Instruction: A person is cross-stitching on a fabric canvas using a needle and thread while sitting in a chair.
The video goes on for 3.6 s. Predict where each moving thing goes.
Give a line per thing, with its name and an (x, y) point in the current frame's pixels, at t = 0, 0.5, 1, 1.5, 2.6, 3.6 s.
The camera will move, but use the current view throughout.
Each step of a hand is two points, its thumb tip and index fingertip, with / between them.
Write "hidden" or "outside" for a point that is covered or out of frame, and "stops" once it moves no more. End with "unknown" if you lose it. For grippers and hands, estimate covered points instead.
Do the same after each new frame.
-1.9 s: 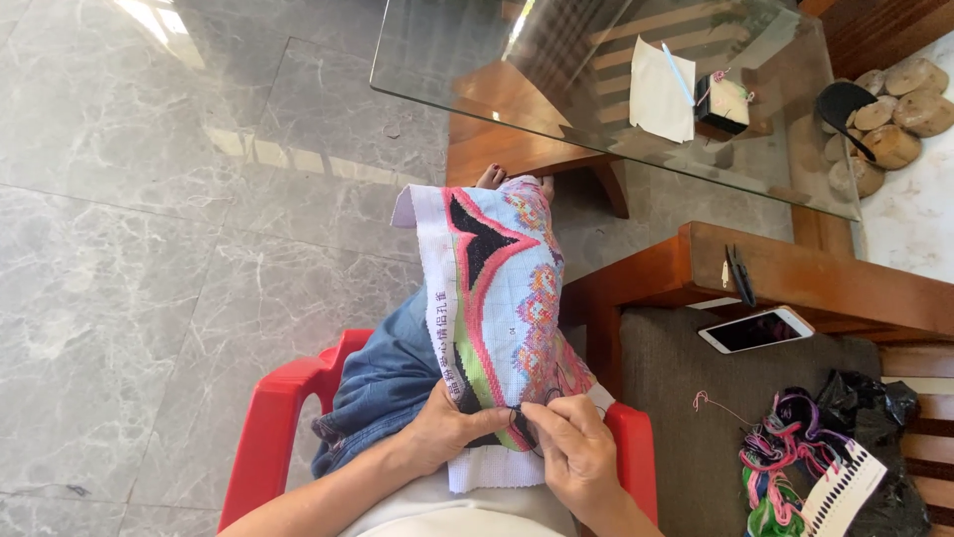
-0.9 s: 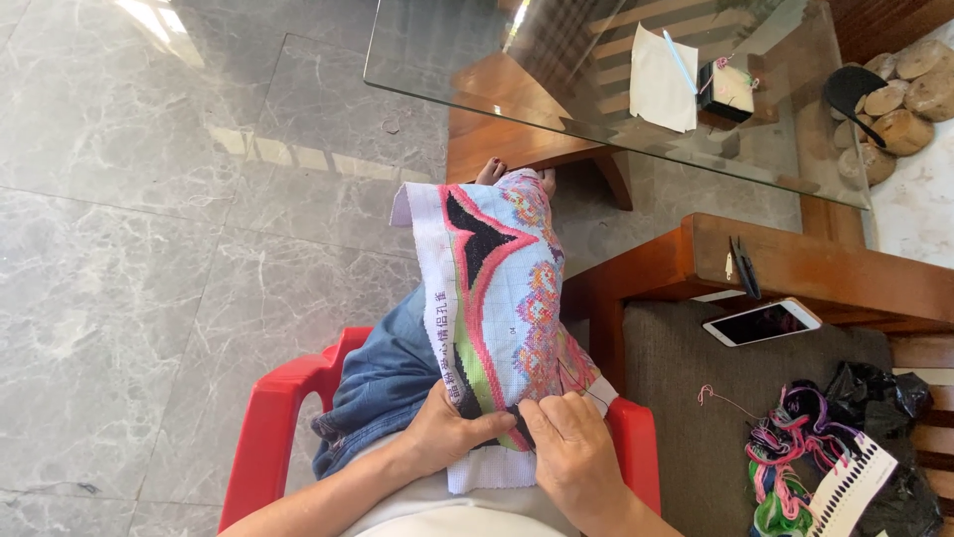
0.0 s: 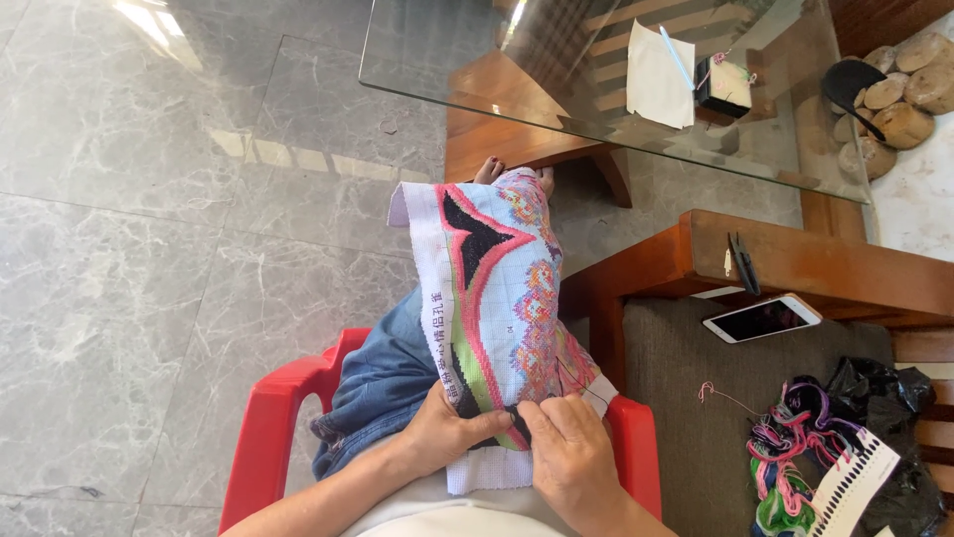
sewing needle with black thread: (517, 412) (517, 409) (517, 406) (519, 408) (534, 409) (535, 403)
right hand: (538, 414)/(523, 407) (534, 410)/(524, 405) (531, 408)/(523, 406) (528, 409)/(522, 407) (544, 410)/(539, 410) (544, 408)/(549, 387)

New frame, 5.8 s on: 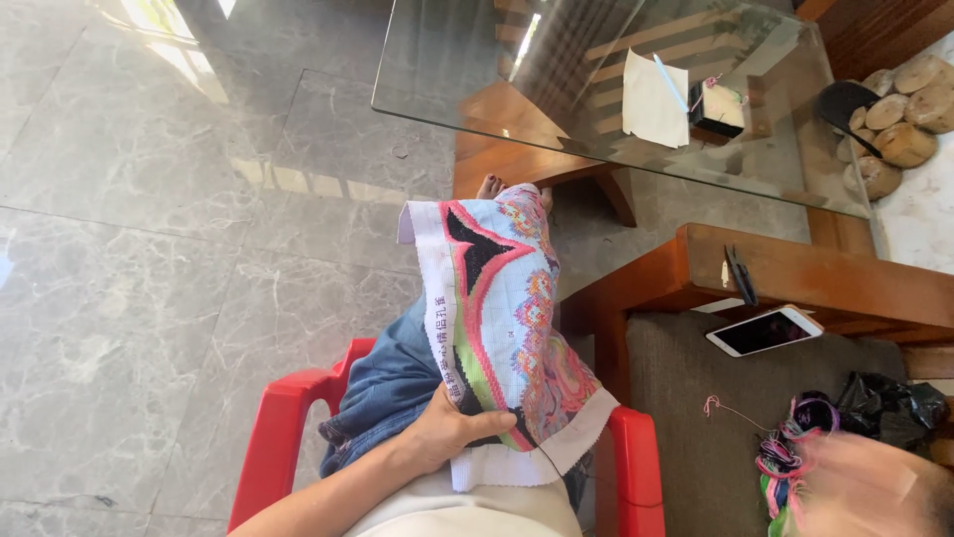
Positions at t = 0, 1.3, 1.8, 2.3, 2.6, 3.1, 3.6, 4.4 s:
left hand: (514, 420)/(517, 382) (514, 426)/(514, 410) (514, 427)/(513, 415) (511, 427)/(514, 401) (512, 428)/(514, 402) (515, 426)/(516, 419) (506, 411)/(521, 401) (505, 411)/(520, 393)
right hand: (725, 432)/(729, 426) (535, 417)/(521, 410) (534, 415)/(523, 415) (536, 422)/(525, 410) (540, 423)/(525, 409) (533, 413)/(523, 415) (527, 415)/(520, 406) (525, 416)/(518, 408)

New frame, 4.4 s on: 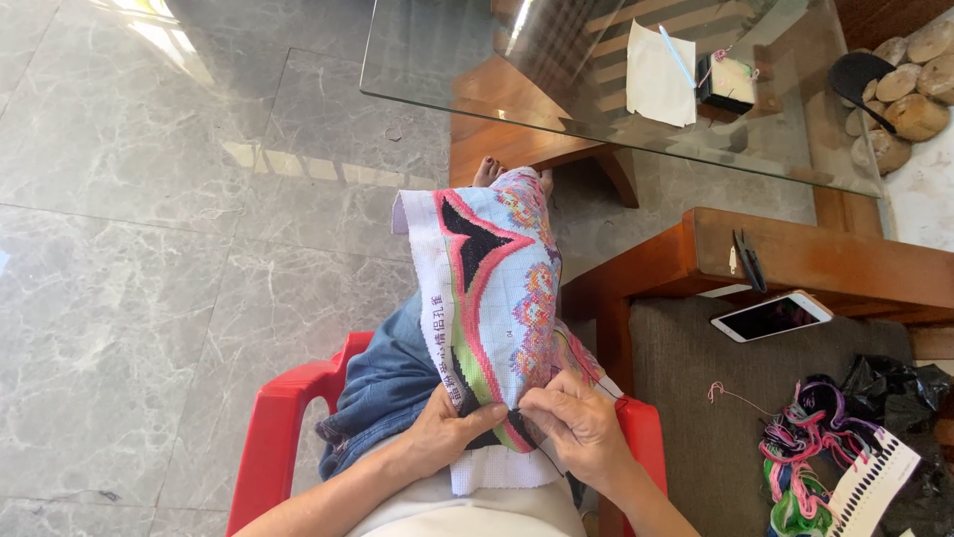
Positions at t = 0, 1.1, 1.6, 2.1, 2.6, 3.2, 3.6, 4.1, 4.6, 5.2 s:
sewing needle with black thread: (516, 410) hidden hidden hidden (526, 380) (516, 411) stops
left hand: (506, 407)/(522, 387) (517, 423)/(517, 390) (512, 411)/(511, 382) (511, 403)/(519, 376) (507, 416)/(518, 387) (511, 419)/(511, 396) (510, 420)/(507, 403) (511, 421)/(508, 402) (514, 421)/(512, 407) (510, 415)/(517, 402)
right hand: (528, 410)/(520, 402) (664, 480)/(614, 502) unknown

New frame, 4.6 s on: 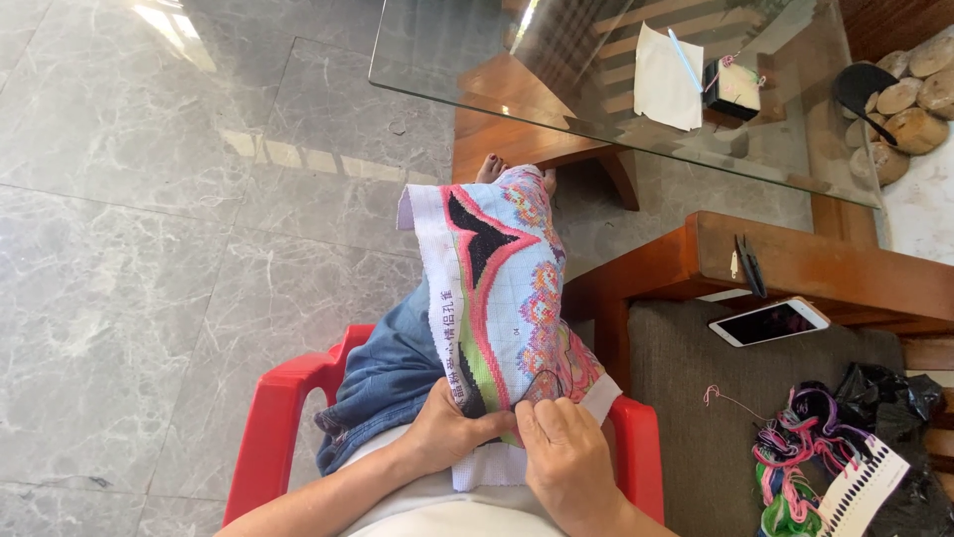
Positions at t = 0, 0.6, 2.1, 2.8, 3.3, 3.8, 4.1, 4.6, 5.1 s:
sewing needle with black thread: (520, 409) (524, 408) (531, 413) hidden hidden hidden (595, 404) (524, 408) (520, 409)
left hand: (520, 418)/(517, 403) (516, 411)/(522, 398) (523, 424)/(529, 394) (527, 427)/(533, 393) (517, 410)/(521, 378) (522, 408)/(525, 373) (516, 414)/(517, 386) (519, 417)/(518, 396) (523, 419)/(520, 413)
right hand: (534, 412)/(524, 406) (534, 412)/(529, 404) (540, 412)/(540, 413) outside unknown

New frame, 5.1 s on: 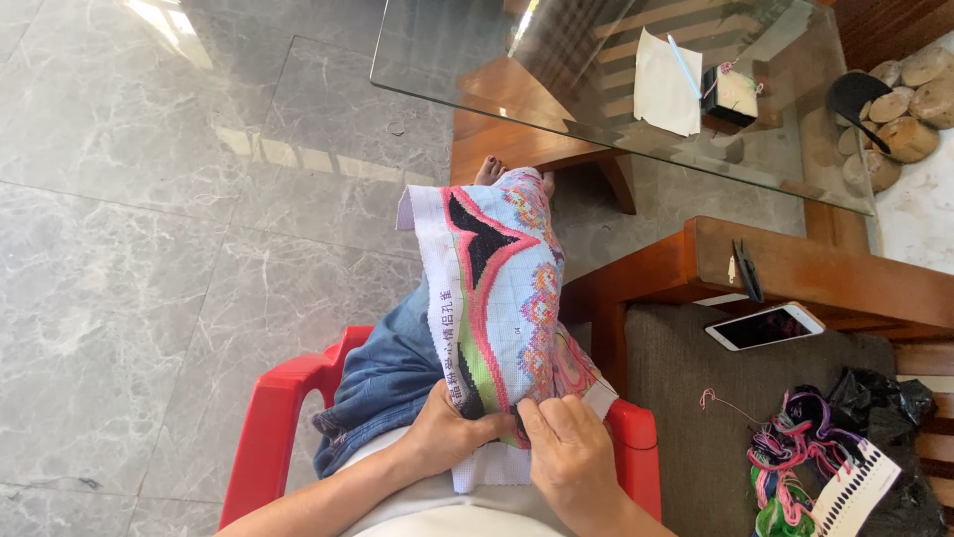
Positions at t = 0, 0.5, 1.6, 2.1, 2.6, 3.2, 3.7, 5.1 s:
sewing needle with black thread: (517, 410) (518, 406) hidden hidden hidden (544, 395) (513, 403) (512, 402)
left hand: (520, 421)/(517, 414) (509, 406)/(522, 390) (523, 426)/(523, 396) (513, 411)/(512, 392) (505, 390)/(522, 370) (509, 408)/(515, 387) (507, 411)/(510, 385) (504, 404)/(517, 393)

